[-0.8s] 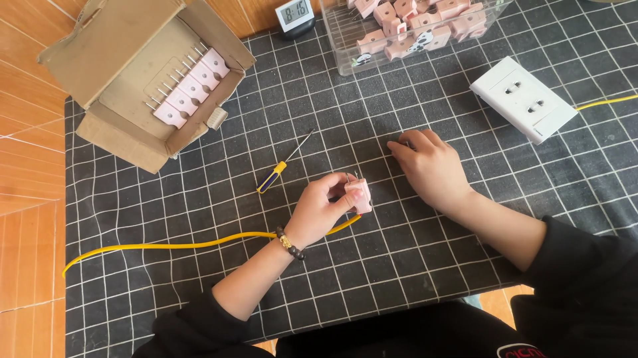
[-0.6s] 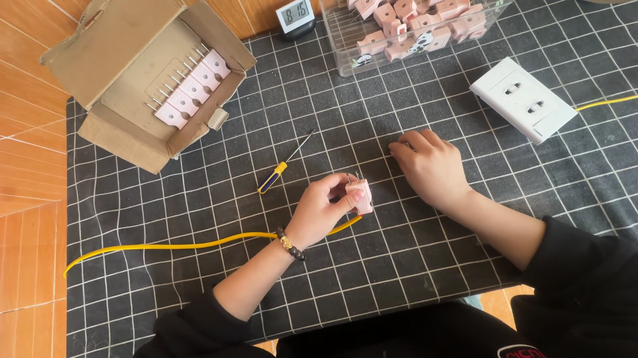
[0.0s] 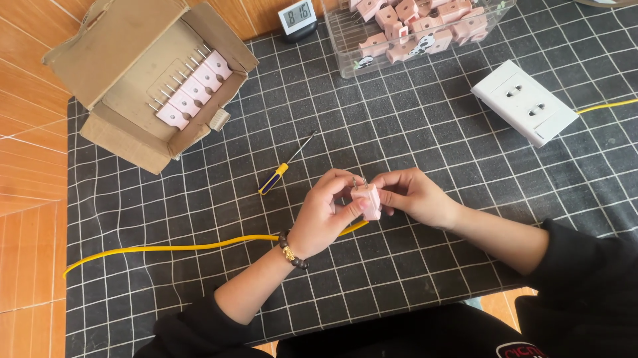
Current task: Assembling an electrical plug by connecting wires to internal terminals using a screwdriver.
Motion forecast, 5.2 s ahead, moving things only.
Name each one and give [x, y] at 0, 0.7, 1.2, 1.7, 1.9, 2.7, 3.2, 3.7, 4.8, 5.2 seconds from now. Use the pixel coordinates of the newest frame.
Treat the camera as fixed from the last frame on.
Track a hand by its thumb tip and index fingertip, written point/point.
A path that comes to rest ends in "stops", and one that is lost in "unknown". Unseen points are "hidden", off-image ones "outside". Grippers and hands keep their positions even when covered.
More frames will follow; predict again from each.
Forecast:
pink plug with yellow cable: [367, 201] [363, 193] [367, 196] [399, 147] [395, 148] [392, 149] [391, 151] [386, 154] stops
yellow and blue screwdriver: [284, 166] [284, 166] [284, 166] [284, 165] [299, 156] [340, 184] [342, 184] [346, 184] [340, 187] [349, 190]
left hand: [370, 201]/[366, 187] [368, 199]/[361, 187] [374, 203]/[366, 190] [279, 175]/[283, 151] [290, 157]/[294, 147] [340, 191]/[339, 181] [340, 190]/[340, 185] [344, 198]/[349, 194] [342, 199]/[336, 182] [352, 204]/[361, 194]
right hand: [367, 197]/[366, 204] [364, 213]/[361, 198] [365, 219]/[369, 202] [391, 160]/[394, 154] [387, 161]/[390, 157] [382, 162]/[388, 156] [381, 167]/[388, 158] [378, 170]/[387, 160] stops

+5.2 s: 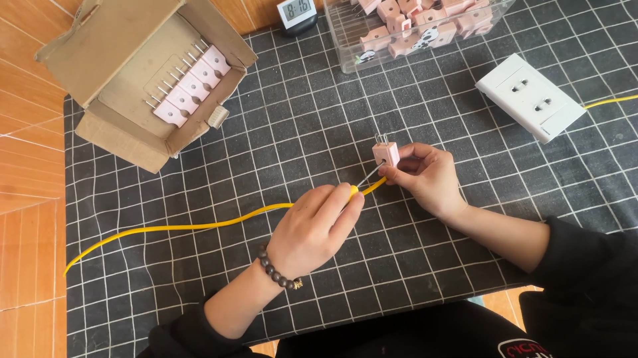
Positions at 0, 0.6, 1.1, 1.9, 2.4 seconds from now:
pink plug with yellow cable: [386, 154] [382, 157] [399, 159] [397, 156] [393, 155]
yellow and blue screwdriver: [354, 190] [353, 193] [343, 182] [349, 194] [346, 193]
left hand: [355, 203]/[364, 194] [354, 207]/[357, 205] [343, 192]/[344, 177] [347, 205]/[346, 192] [346, 200]/[344, 192]
right hand: [380, 170]/[387, 160] [378, 173]/[386, 163] [400, 146]/[384, 145] [414, 145]/[384, 137] [408, 154]/[381, 142]

